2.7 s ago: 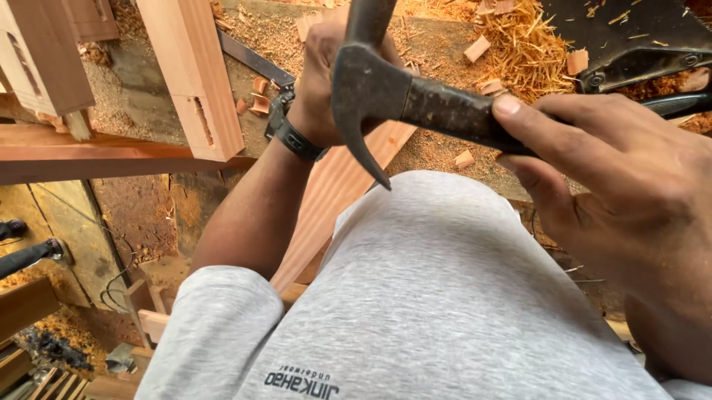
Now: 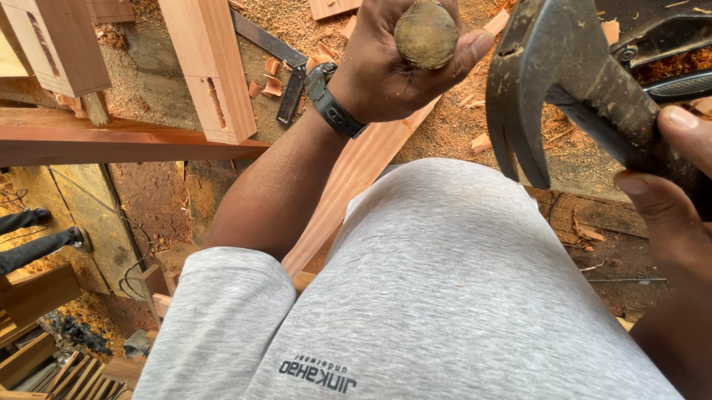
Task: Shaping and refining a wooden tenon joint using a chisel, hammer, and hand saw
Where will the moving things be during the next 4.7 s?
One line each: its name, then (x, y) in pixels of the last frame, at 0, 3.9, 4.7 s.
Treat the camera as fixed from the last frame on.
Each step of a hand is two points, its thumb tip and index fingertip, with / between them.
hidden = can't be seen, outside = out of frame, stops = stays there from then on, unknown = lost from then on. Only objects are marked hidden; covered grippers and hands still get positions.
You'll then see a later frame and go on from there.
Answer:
claw hammer: hidden (591, 101) (534, 107)
wide chisel with wooden handle: (426, 36) (424, 47) (401, 41)
left hand: (489, 39)/(446, 57) (471, 52)/(451, 60) (468, 53)/(425, 75)

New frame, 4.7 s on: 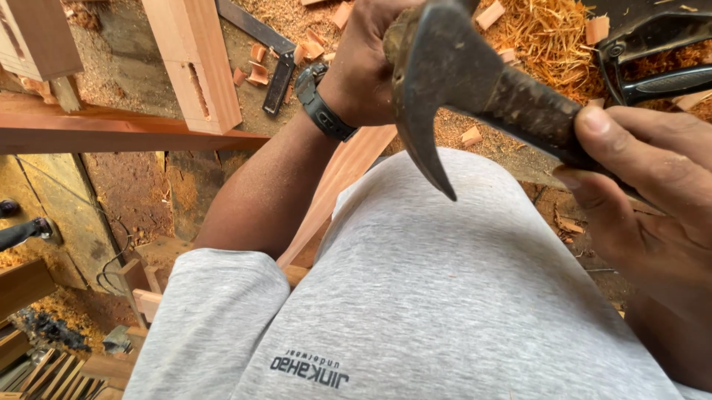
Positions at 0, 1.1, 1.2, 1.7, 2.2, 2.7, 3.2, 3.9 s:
claw hammer: (528, 109) (480, 122) (474, 117) (580, 71) (455, 122) (625, 106) (506, 102) (627, 118)
wide chisel with wooden handle: (398, 39) hidden hidden (383, 37) (368, 29) (353, 22) (339, 16) (465, 61)
left hand: (465, 53)/(421, 73) (465, 93)/(441, 107) (470, 89)/(450, 102) (443, 35)/(424, 51) (433, 79)/(418, 79) (395, 45)/(388, 72) (405, 1)/outside (524, 67)/(476, 84)
right hand: (562, 169)/(584, 115) (548, 160)/(537, 136) (541, 162)/(526, 133) (604, 155)/(635, 89) (528, 156)/(499, 130) (662, 188)/(709, 107) (542, 168)/(554, 107) (620, 193)/(673, 130)

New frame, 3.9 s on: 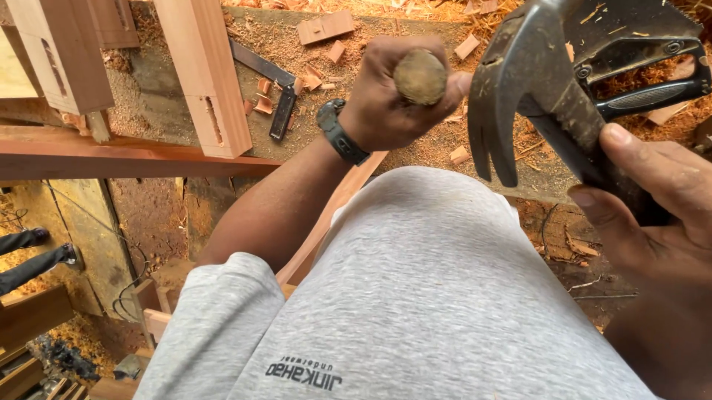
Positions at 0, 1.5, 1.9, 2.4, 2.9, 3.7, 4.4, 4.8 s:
claw hammer: (573, 122) (574, 129) (573, 129) (575, 129) (573, 127) (544, 130) (485, 144) (488, 147)
left hand: (470, 81)/(433, 97) (471, 85)/(428, 101) (470, 82)/(426, 99) (467, 76)/(420, 97) (463, 72)/(416, 93) (458, 97)/(424, 107) (454, 87)/(422, 110) (434, 88)/(416, 111)
right hand: (575, 191)/(612, 131) (577, 193)/(613, 136) (575, 193)/(614, 136) (577, 191)/(615, 134) (580, 190)/(616, 133) (562, 199)/(588, 135) (523, 202)/(525, 151) (526, 204)/(521, 155)

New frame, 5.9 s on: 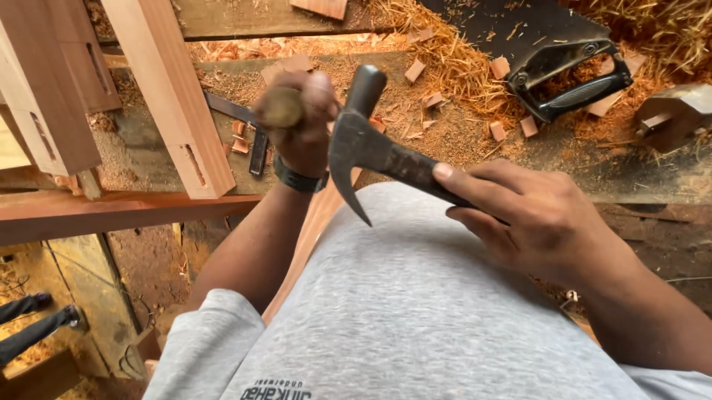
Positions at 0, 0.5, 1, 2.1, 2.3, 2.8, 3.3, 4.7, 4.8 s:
claw hammer: (412, 167) (474, 146) (471, 147) (460, 148) (430, 146) (425, 157) (440, 175) (413, 167) (432, 156)
wide chisel with wooden handle: (280, 109) (332, 106) (345, 117) (337, 111) (335, 116) hidden hidden hidden (313, 121)
left hand: (330, 93)/(332, 98) (375, 109)/(366, 116) (385, 116)/(367, 131) (383, 110)/(355, 136) (380, 114)/(370, 136) (400, 119)/(380, 139) (401, 131)/(390, 145) (366, 142)/(357, 147) (334, 112)/(353, 112)
right hand: (455, 214)/(444, 167) (503, 204)/(511, 149) (506, 206)/(512, 151) (503, 214)/(503, 149) (480, 203)/(468, 149) (476, 210)/(462, 160) (472, 213)/(469, 172) (472, 210)/(451, 169) (480, 200)/(467, 153)

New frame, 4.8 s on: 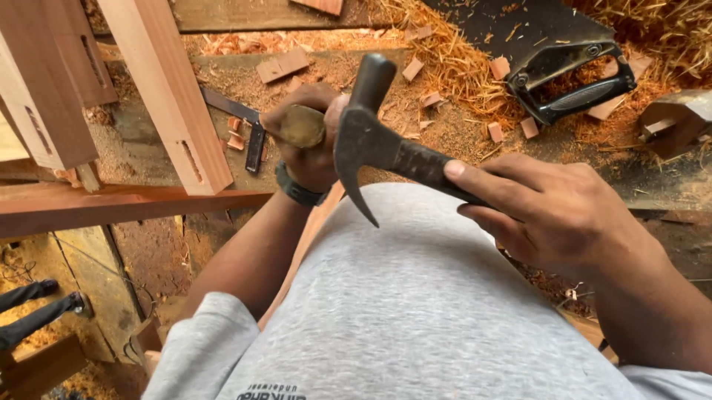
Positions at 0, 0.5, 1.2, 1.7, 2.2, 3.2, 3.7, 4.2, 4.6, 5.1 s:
claw hammer: (421, 163) (407, 177) (449, 199) (446, 144) (431, 171) (370, 154) (460, 158) (460, 165) (459, 171) (459, 171)
wide chisel with wooden handle: (300, 126) hidden hidden (323, 120) hidden hidden (197, 84) (451, 94) (462, 135) (448, 136)
long wooden plank with tenon: (311, 224) (311, 224) (311, 224) (311, 224) (311, 224) (311, 224) (311, 224) (311, 224) (253, 291) (231, 297)
left hand: (322, 116)/(342, 116) (405, 148)/(375, 157) (371, 129)/(362, 130) (362, 121)/(358, 116) (348, 130)/(338, 139) (363, 129)/(353, 137) (227, 78)/(202, 48) (491, 182)/(515, 159) (332, 215)/(296, 163) (303, 221)/(282, 154)
right hand: (469, 209)/(455, 163) (467, 223)/(452, 183) (499, 228)/(492, 183) (492, 195)/(487, 144) (481, 211)/(472, 166) (438, 189)/(410, 154) (478, 182)/(473, 152) (476, 138)/(442, 122) (483, 174)/(474, 128) (486, 177)/(459, 126)

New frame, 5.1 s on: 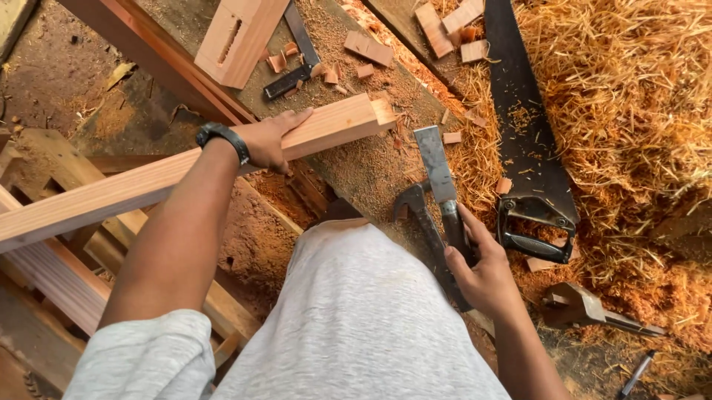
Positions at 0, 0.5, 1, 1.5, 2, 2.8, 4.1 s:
wide chisel with wooden handle: (447, 202) (445, 202) (475, 191) (462, 180) (496, 156) (402, 91) (441, 34)
long wooden plank with tenon: (167, 180) (157, 172) (181, 179) (196, 168) stops
left hand: (280, 173)/(309, 110) (277, 158)/(310, 111) (280, 175)/(316, 152) (332, 178)/(349, 129) (487, 150)/(532, 99) (454, 109)/(420, 124) (467, 57)/(461, 28)
right hand: (450, 250)/(458, 201) (451, 258)/(459, 206) (482, 259)/(493, 202) (480, 242)/(479, 189) (544, 203)/(540, 151) (630, 199)/(595, 175) (451, 172)/(448, 159)

